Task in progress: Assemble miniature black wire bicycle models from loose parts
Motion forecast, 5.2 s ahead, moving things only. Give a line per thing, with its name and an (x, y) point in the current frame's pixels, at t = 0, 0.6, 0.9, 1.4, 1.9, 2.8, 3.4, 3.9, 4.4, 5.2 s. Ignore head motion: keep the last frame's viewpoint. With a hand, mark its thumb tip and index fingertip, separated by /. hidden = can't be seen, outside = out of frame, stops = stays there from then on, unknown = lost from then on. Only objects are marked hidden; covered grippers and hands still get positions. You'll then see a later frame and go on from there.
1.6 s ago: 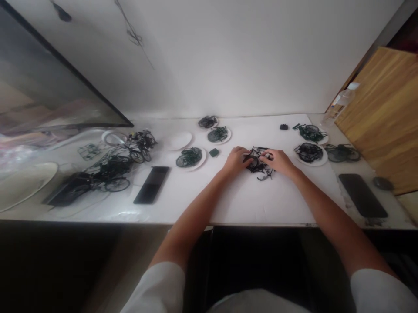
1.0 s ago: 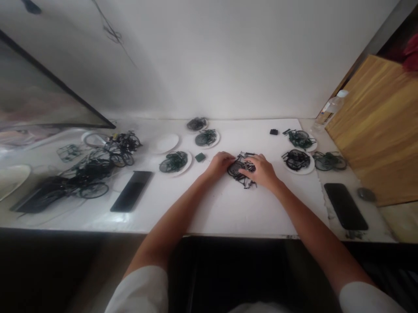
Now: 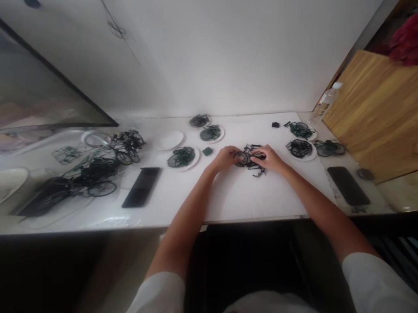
left hand: (243, 159)/(241, 153) (244, 158)/(242, 147) (246, 157)/(243, 155) (242, 162)/(245, 153) (247, 164)/(244, 152) (241, 154)/(236, 146) (246, 164)/(239, 146) (246, 160)/(242, 149) stops
right hand: (252, 157)/(250, 153) (255, 154)/(254, 152) (255, 150)/(256, 150) (255, 154)/(255, 153) (254, 150)/(255, 152) (260, 150)/(265, 152) (256, 164)/(256, 155) (251, 160)/(252, 161) (253, 153)/(253, 153) (254, 153)/(252, 151)

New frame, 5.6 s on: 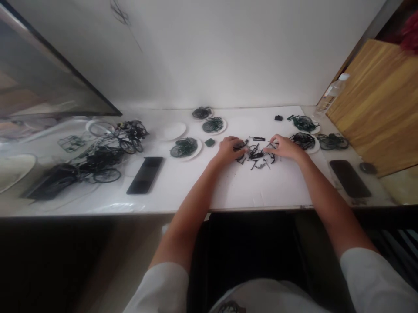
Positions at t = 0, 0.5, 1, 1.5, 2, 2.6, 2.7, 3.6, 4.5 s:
right hand: (263, 151)/(271, 144) (266, 143)/(271, 140) (270, 143)/(276, 146) (271, 144)/(274, 147) (270, 145)/(273, 147) (270, 145)/(273, 147) (270, 145)/(273, 147) (269, 146)/(271, 148) (258, 145)/(261, 147)

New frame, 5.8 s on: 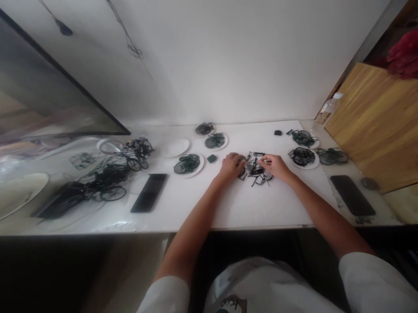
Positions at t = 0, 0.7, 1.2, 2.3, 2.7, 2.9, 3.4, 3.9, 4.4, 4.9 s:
black wire bicycle frame piece: hidden (247, 160) (251, 160) (245, 152) (245, 151) (246, 150) (243, 150) (245, 152) (247, 154) (248, 153)
left hand: (244, 161)/(244, 157) (245, 162)/(249, 154) (251, 160)/(254, 159) (246, 159)/(246, 157) (245, 159)/(245, 157) (245, 159)/(246, 157) (243, 157)/(244, 155) (245, 158)/(244, 156) (246, 156)/(245, 157) (242, 152)/(242, 156)
right hand: (257, 161)/(260, 163) (259, 159)/(262, 161) (259, 158)/(261, 160) (258, 161)/(257, 159) (251, 169)/(251, 166) (253, 168)/(251, 167) (256, 164)/(254, 164) stops

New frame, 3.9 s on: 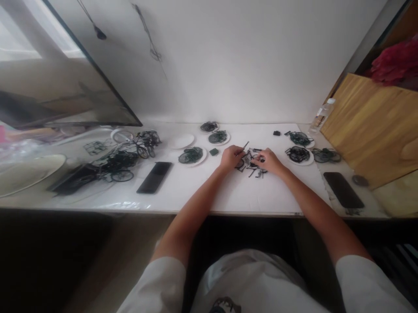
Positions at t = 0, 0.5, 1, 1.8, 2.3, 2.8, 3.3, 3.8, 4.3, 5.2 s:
left hand: (244, 153)/(244, 152) (245, 151)/(245, 152) (242, 146)/(242, 151) (234, 142)/(235, 147) (233, 143)/(236, 146) (235, 143)/(237, 147) stops

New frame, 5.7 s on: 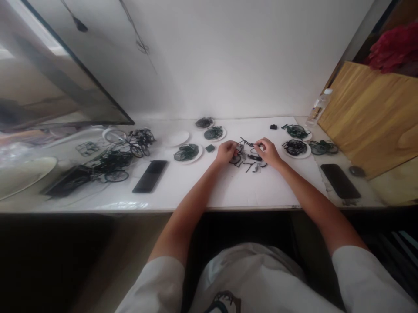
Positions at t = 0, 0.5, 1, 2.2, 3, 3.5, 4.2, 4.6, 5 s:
black wire bicycle frame piece: (245, 142) (244, 142) (246, 144) (250, 146) (253, 145) stops
left hand: (238, 144)/(238, 146) (241, 146)/(241, 143) (245, 148)/(248, 143) (235, 146)/(240, 142) (236, 149)/(239, 140) (239, 150)/(243, 144) stops
right hand: (253, 146)/(255, 147) (250, 150)/(250, 151) (252, 146)/(251, 149) (253, 152)/(247, 151) (256, 152)/(249, 152) (257, 148)/(247, 145) (259, 141)/(257, 145) (263, 146)/(266, 143) (264, 143)/(262, 142)

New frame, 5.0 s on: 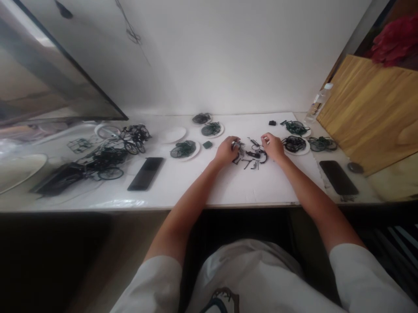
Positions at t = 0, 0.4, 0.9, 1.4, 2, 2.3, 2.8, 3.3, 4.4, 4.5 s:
left hand: (235, 147)/(239, 142) (235, 147)/(239, 142) (235, 146)/(238, 138) (236, 146)/(238, 137) (242, 150)/(242, 137) stops
right hand: (262, 140)/(261, 138) (264, 137)/(260, 134) (245, 144)/(241, 140) (245, 140)/(240, 140) (245, 138)/(246, 141) (246, 138)/(246, 141) (245, 139)/(246, 142) (245, 140)/(242, 143) stops

